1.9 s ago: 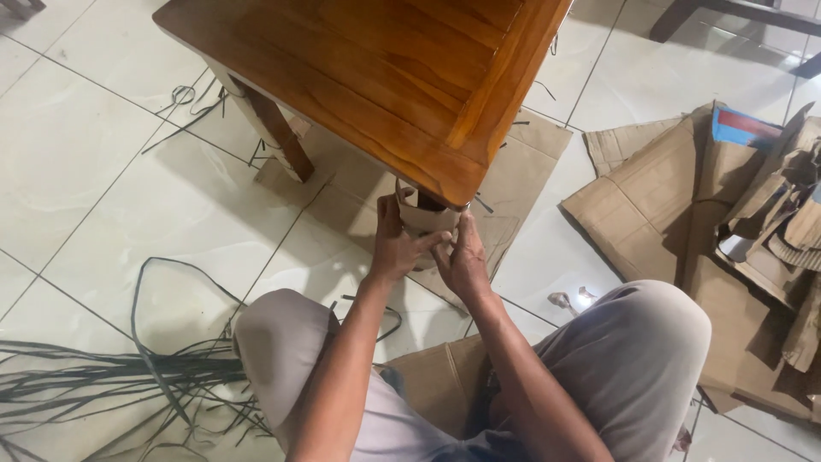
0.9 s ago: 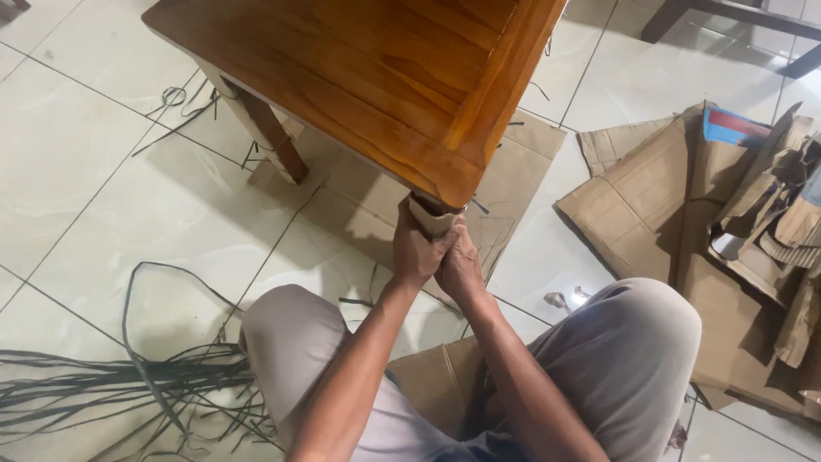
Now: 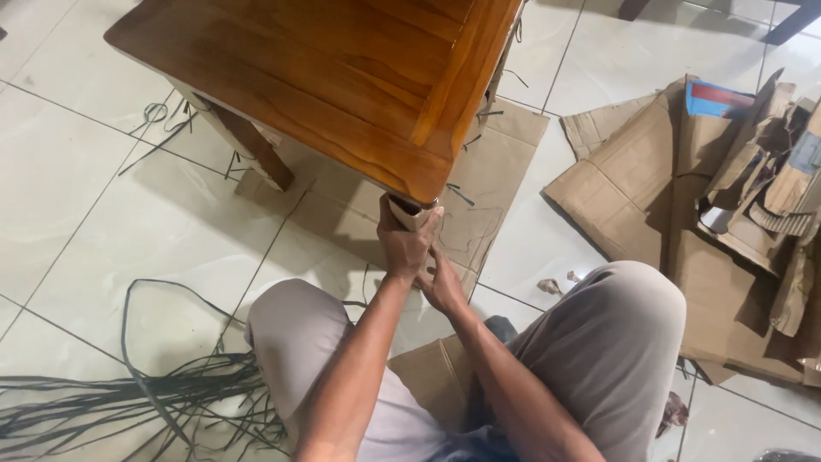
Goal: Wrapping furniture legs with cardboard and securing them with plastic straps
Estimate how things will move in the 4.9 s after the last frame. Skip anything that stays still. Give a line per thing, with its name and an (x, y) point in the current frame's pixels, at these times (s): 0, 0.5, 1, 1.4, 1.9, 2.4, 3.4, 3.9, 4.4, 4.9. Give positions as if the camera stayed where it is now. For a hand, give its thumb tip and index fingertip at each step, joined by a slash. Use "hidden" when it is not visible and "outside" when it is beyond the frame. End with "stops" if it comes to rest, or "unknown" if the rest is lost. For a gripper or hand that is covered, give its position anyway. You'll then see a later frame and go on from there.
folded brown cardboard sleeve: (413, 219) (420, 224) (422, 231) (420, 240) (413, 238) (414, 225) (413, 233) (411, 232) (409, 221) (410, 220)
left hand: (447, 213)/(410, 191) (461, 221)/(419, 193) (460, 243)/(411, 202) (454, 257)/(401, 224) (447, 240)/(402, 227) (423, 239)/(414, 224) (432, 250)/(413, 249) (434, 255)/(418, 248) (444, 220)/(412, 205) (416, 215)/(403, 213)
right hand: (413, 272)/(434, 243) (415, 260)/(439, 238) (424, 259)/(445, 240) (429, 267)/(441, 239) (435, 260)/(438, 231) (392, 228)/(415, 198) (409, 231)/(422, 196) (406, 228)/(417, 198) (392, 226)/(412, 200) (389, 226)/(414, 198)

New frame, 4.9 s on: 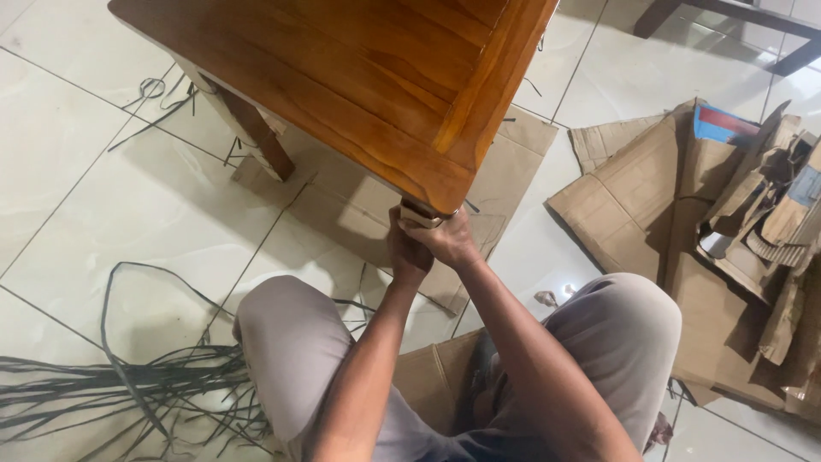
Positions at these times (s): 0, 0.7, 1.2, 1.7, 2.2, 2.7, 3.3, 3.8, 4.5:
left hand: (420, 217)/(407, 214) (425, 217)/(417, 211) (437, 222)/(425, 211) (408, 210)/(409, 205) (407, 213)/(392, 191) (446, 259)/(389, 212) (399, 296)/(390, 277) (369, 343)/(360, 336) (307, 390)/(310, 389)
right hand: (395, 226)/(421, 200) (395, 230)/(412, 206) (406, 237)/(423, 200) (400, 241)/(420, 206) (395, 244)/(431, 197) (421, 259)/(459, 227) (426, 287)/(418, 299) (378, 337)/(379, 337) (323, 382)/(330, 380)

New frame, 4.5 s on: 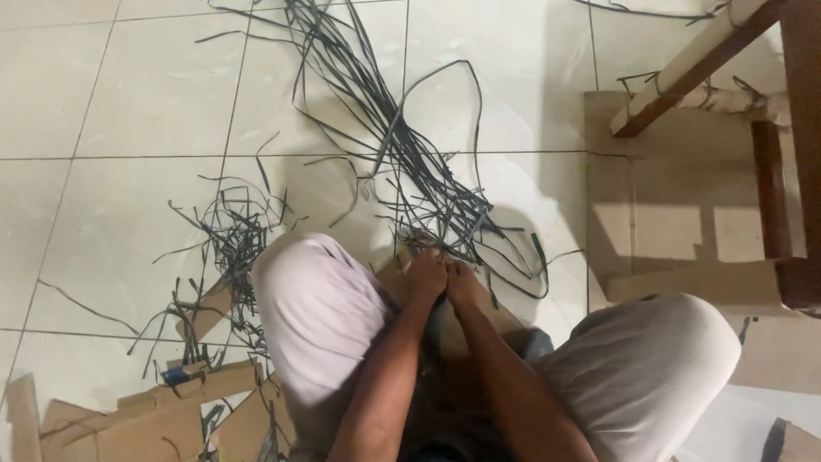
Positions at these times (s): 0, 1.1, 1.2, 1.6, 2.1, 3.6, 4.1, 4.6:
folded brown cardboard sleeve: (693, 285) (693, 285) (693, 285) (693, 285) (693, 285) (713, 245) (719, 247) (731, 249)
short black plastic strap: hidden (431, 260) (432, 257) (450, 253) (483, 286) (628, 317) (733, 287) (738, 285)
left hand: (439, 257)/(438, 259) (407, 268)/(401, 258) (406, 271)/(405, 266) (431, 258)/(428, 255) (466, 280)/(468, 278) (722, 276)/(711, 225) (745, 275)/(728, 231) (742, 234)/(756, 235)
right hand: (447, 266)/(448, 271) (443, 275)/(438, 273) (444, 271)/(441, 269) (477, 256)/(476, 257) (517, 241)/(508, 242) (679, 309)/(682, 314) (760, 293)/(759, 297) outside/(818, 254)

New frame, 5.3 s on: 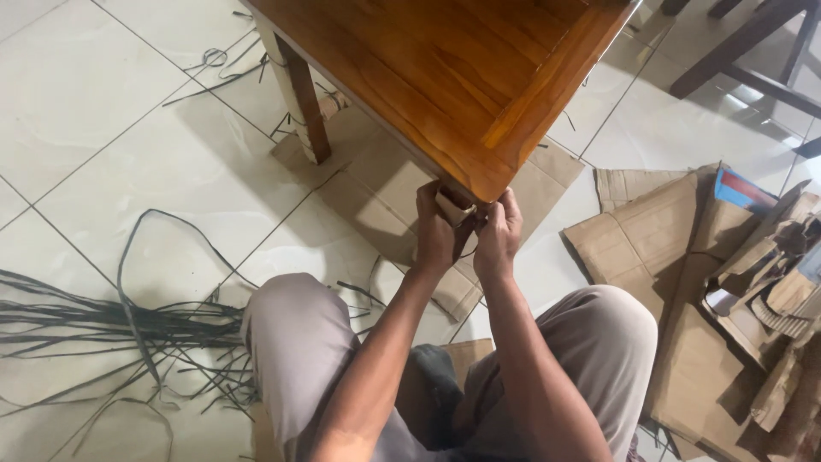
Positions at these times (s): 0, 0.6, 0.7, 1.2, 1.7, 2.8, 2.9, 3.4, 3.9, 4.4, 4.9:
short black plastic strap: (470, 249) (476, 271) (474, 272) (465, 273) (459, 271) (448, 230) (448, 230) (451, 231) (456, 231) (453, 232) (445, 237)
left hand: (488, 216)/(452, 184) (467, 206)/(450, 169) (479, 217)/(444, 164) (437, 196)/(435, 155) (434, 176)/(437, 170) (438, 210)/(443, 212) (435, 213)/(444, 213) (445, 212)/(449, 222) (451, 220)/(454, 227) (457, 231)/(453, 235) (448, 242)/(449, 232)
right hand: (484, 197)/(479, 187) (458, 224)/(468, 184) (458, 224)/(466, 187) (448, 224)/(465, 192) (446, 220)/(461, 192) (449, 213)/(466, 188) (446, 212)/(468, 187) (457, 217)/(479, 204) (459, 239)/(457, 231) (450, 249)/(447, 245) (449, 261)/(437, 259)

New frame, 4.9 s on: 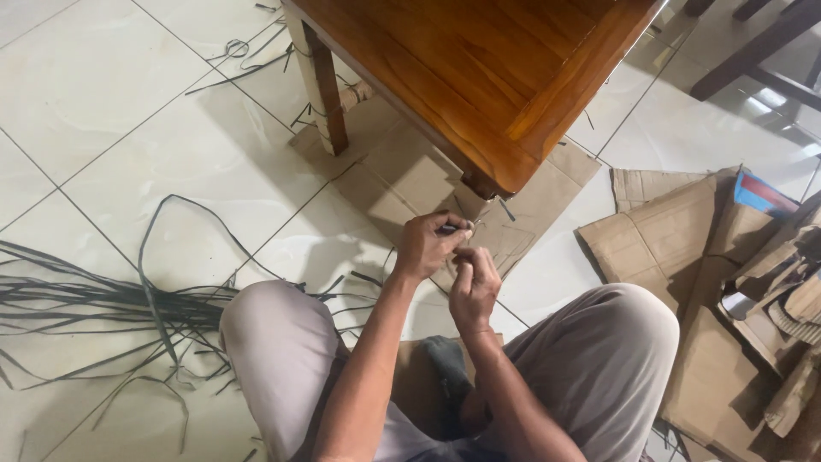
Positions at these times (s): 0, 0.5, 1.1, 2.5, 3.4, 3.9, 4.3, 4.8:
left hand: (467, 239)/(468, 229) (459, 240)/(465, 232) (461, 242)/(462, 234) (466, 224)/(462, 236) (468, 232)/(466, 242) (465, 226)/(463, 234) (459, 214)/(460, 219) (451, 218)/(448, 199)
right hand: (467, 258)/(456, 255) (460, 217)/(465, 227) (471, 219)/(472, 224) (483, 260)/(471, 237) (478, 234)/(479, 230) (472, 237)/(473, 234) (469, 240)/(470, 240) (514, 217)/(502, 214)

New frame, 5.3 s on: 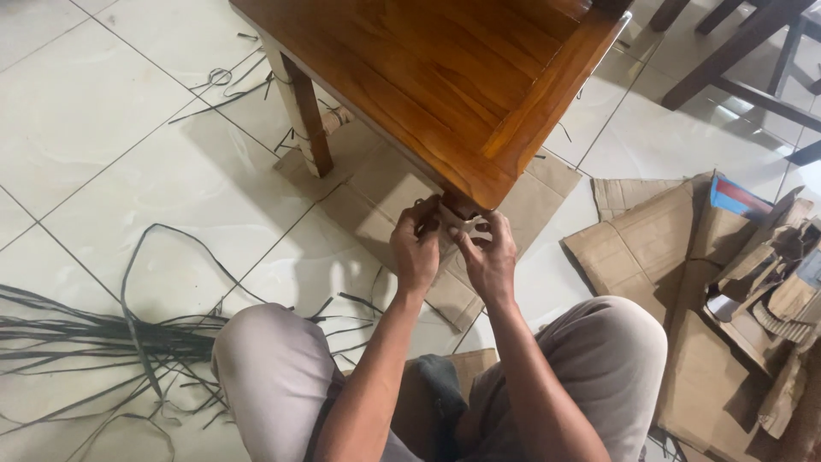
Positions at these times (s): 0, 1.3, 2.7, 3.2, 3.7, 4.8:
short black plastic strap: (443, 221) (466, 225) (449, 243) (453, 246) (442, 239) (446, 237)
left hand: (438, 221)/(437, 199) (437, 208)/(449, 203) (449, 234)/(445, 239) (458, 243)/(451, 248) (442, 261)/(451, 252) (442, 239)/(441, 240)
right hand: (448, 229)/(477, 207) (475, 207)/(464, 211) (456, 257)/(453, 249) (448, 264)/(446, 265) (445, 242)/(450, 244) (451, 247)/(451, 247)

